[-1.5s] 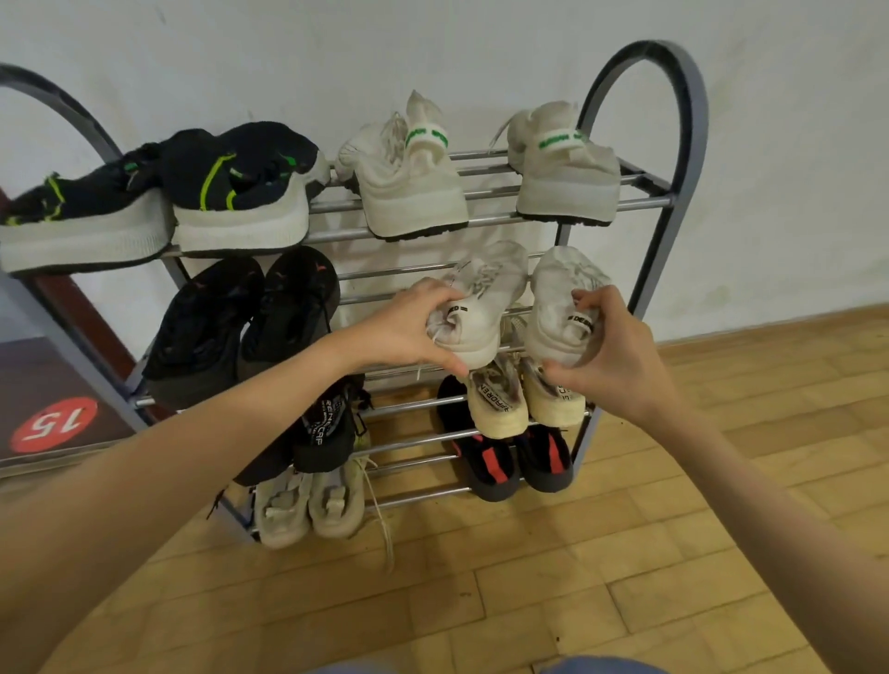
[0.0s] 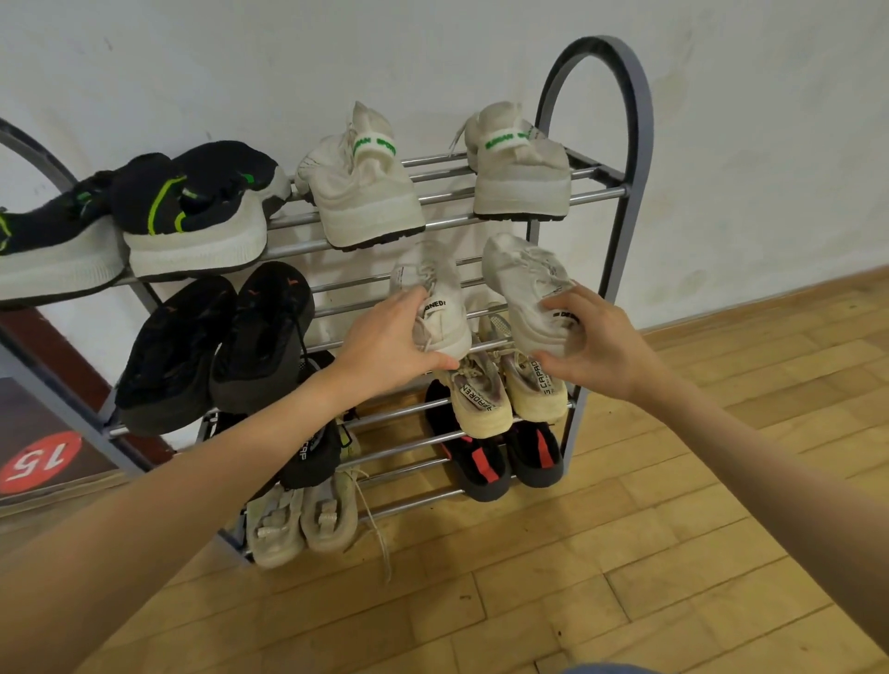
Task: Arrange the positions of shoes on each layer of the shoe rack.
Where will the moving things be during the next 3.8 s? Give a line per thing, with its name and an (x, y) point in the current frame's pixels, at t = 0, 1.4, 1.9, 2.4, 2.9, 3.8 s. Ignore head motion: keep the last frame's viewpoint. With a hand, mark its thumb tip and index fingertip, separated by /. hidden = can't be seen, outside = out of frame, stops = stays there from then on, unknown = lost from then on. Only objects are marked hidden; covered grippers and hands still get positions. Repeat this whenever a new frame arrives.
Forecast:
white sneaker with black heel lettering: (433, 303) (473, 294) stops
white sneaker with black heel lettering: (531, 292) (532, 275) (535, 264) stops
white platform sneaker with green stripe: (360, 185) (360, 185) (360, 185) (379, 168) (466, 147) (476, 148)
white platform sneaker with green stripe: (517, 165) (517, 165) (517, 165) (526, 142) (546, 140) (563, 141)
left hand: (464, 365)/(432, 305) (474, 326)/(456, 272) (420, 187)/(348, 115) (433, 165)/(403, 154) (514, 147)/(479, 129) (486, 177)/(458, 132)
right hand: (537, 357)/(540, 310) (549, 297)/(556, 269) (518, 205)/(570, 167) (506, 176)/(534, 145) (565, 164)/(566, 142) (570, 204)/(594, 153)

